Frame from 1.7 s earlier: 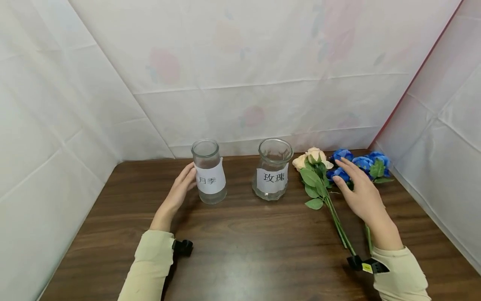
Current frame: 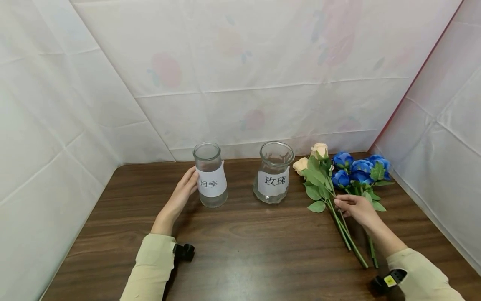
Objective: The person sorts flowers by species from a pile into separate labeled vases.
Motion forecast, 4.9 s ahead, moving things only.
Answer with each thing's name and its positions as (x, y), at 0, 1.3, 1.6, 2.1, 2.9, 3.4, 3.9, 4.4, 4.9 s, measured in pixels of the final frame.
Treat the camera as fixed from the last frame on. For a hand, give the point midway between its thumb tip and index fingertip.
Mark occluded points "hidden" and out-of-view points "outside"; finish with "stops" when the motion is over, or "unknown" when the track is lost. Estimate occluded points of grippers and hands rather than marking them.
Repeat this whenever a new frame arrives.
peach rose with dark leaves: (327, 181) (338, 141) (319, 129) (286, 104) (242, 113) (228, 120) (221, 137) stops
right hand: (329, 199) (302, 161) (278, 146) (246, 120) (215, 139) (216, 145) (233, 158) (276, 175) (313, 192)

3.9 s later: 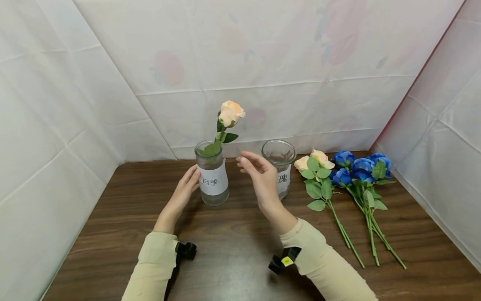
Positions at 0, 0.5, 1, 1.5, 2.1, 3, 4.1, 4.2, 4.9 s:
peach rose with drooping petal: (324, 181) (324, 181) (324, 181) (324, 181) (324, 181) (330, 173) (338, 140) (334, 138) (296, 111)
right hand: (235, 156) (278, 173) (315, 190) (328, 198) (324, 204) (331, 195) (301, 162) (294, 158) (250, 130)

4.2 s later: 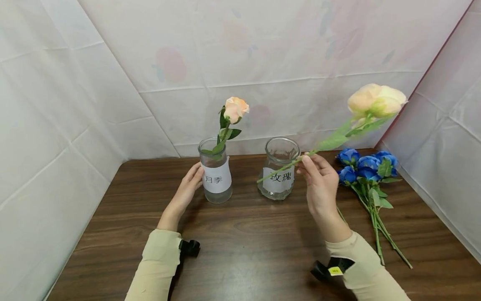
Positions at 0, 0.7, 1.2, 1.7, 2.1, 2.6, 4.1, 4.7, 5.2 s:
peach rose with drooping petal: (340, 136) (301, 108) (266, 112) (251, 113) (248, 112) (244, 117) stops
right hand: (299, 156) (254, 128) (227, 139) (219, 142) (219, 142) (228, 156) (326, 199) (337, 207) (333, 209)

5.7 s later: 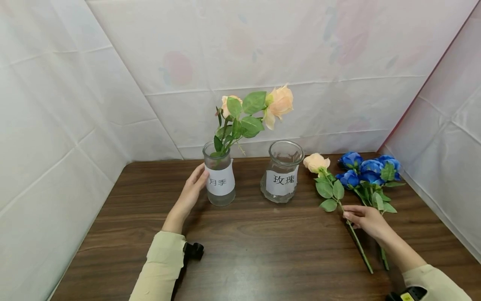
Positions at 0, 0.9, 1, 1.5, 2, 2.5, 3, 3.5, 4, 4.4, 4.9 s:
large peach rose: (333, 194) (334, 174) (334, 172) (325, 154) (317, 133) (307, 113) (288, 117) (270, 117) (252, 116) (248, 123) (244, 127)
right hand: (339, 212) (321, 199) (318, 197) (302, 176) (283, 150) (270, 129) (252, 134) (233, 139) (223, 146) (225, 150) (247, 169)

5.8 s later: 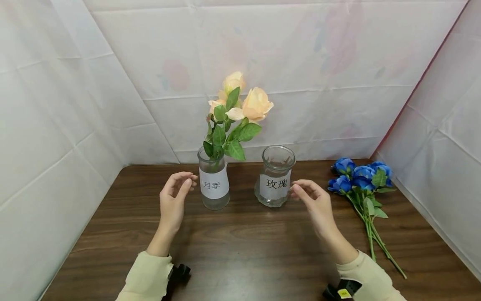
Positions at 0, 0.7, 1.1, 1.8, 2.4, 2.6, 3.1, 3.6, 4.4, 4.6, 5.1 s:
blue rose: (366, 196) (366, 196) (366, 196) (366, 196) (366, 196) (366, 196) (367, 198) (370, 199) (372, 171) (361, 160) (351, 132)
left hand: (184, 177) (230, 185) (249, 173) (260, 166) (266, 163) stops
right hand: (288, 185) (327, 194) (342, 203) (365, 209) (370, 223) (373, 224) (372, 230) (374, 230) (351, 199) (334, 184) (317, 148)

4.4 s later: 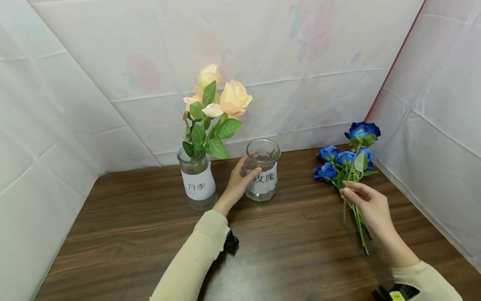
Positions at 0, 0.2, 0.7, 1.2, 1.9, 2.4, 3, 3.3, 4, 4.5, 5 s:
blue rose: (356, 159) (344, 149) (333, 121) (317, 109) (290, 127) (287, 129) (282, 129) (283, 129) (284, 134) stops
right hand: (337, 187) (320, 174) (301, 140) (282, 126) (264, 139) (264, 141) (261, 142) (263, 143) (272, 146) (304, 167) (346, 181)

